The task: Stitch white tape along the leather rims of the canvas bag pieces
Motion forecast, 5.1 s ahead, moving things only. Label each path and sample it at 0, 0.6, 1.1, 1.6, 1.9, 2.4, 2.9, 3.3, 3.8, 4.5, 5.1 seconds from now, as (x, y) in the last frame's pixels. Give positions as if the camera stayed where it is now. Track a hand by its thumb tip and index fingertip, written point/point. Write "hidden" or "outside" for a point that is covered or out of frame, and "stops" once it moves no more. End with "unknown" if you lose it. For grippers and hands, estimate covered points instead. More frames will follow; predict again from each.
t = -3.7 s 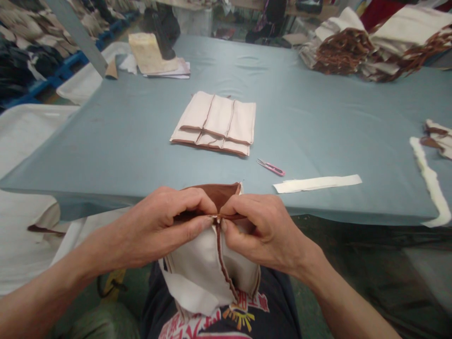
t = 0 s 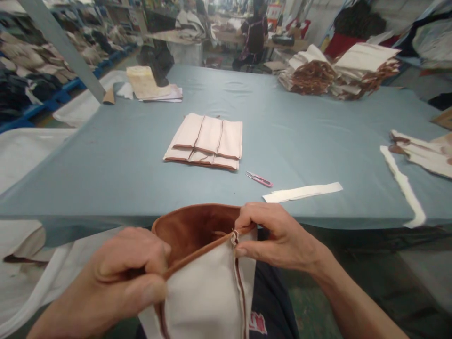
cream canvas bag piece with brown leather rim: (203, 281) (213, 282) (215, 274) (219, 270) (215, 274) (206, 283) (199, 282) (211, 275) (221, 267) (224, 264) (224, 264)
left hand: (169, 264)/(138, 290) (218, 270)/(206, 250) (222, 240)/(212, 249) (215, 233)/(213, 246) (206, 234)/(196, 252) (201, 242)/(194, 259) (182, 237)/(181, 252) (198, 234)/(195, 246) (202, 240)/(217, 242) unknown
right hand: (227, 250)/(241, 240) (213, 252)/(233, 253) (216, 240)/(234, 247) (219, 235)/(224, 235) (225, 234)/(223, 244) (208, 246)/(215, 250) (203, 238)/(206, 246) (214, 236)/(220, 243) (223, 234)/(228, 241) (221, 236)/(229, 243) (223, 222)/(232, 241)

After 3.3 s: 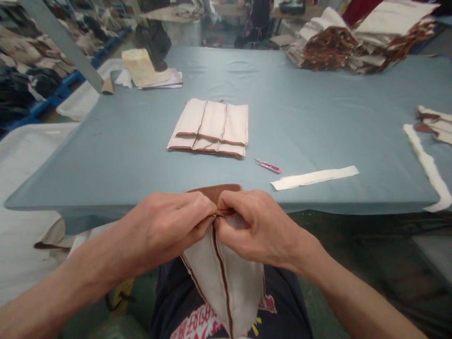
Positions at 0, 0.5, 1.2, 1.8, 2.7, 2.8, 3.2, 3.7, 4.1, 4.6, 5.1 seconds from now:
cream canvas bag piece with brown leather rim: (222, 258) (231, 250) (234, 248) (235, 247) (237, 255) (237, 255) (237, 252) (240, 251) (229, 262) (230, 270) (233, 262)
left hand: (206, 218)/(203, 231) (210, 225)/(226, 226) unknown
right hand: (223, 221)/(229, 227) (232, 218)/(238, 225) (230, 220)/(238, 227) (232, 205)/(241, 226) (235, 225)/(253, 235) (234, 225)/(254, 234) (241, 220)/(256, 232) (243, 229)/(263, 235) (236, 226)/(254, 232) (246, 229)/(254, 243) (245, 227)/(246, 240)

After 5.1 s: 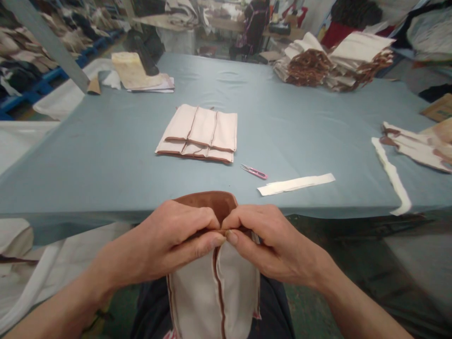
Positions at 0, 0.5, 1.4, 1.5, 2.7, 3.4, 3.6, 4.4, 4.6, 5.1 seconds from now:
cream canvas bag piece with brown leather rim: (213, 269) (204, 266) (208, 272) (210, 271) (219, 264) (217, 269) (214, 271) (212, 274) (214, 273) (213, 270)
left hand: (221, 235)/(204, 249) (224, 242)/(192, 264) (189, 235)/(157, 260) (180, 226)/(151, 252) (233, 229)/(222, 241) (226, 231)/(222, 248) (224, 239)/(220, 254) (210, 225)/(208, 242) (211, 221)/(213, 242) (217, 222)/(212, 248)
right hand: (227, 234)/(228, 246) (218, 242)/(232, 253) (237, 231)/(251, 228) (241, 233)/(255, 233) (227, 251)/(251, 238) (235, 232)/(237, 235) (231, 237)/(238, 240) (225, 228)/(233, 234) (227, 226)/(238, 232) (225, 231)/(240, 233)

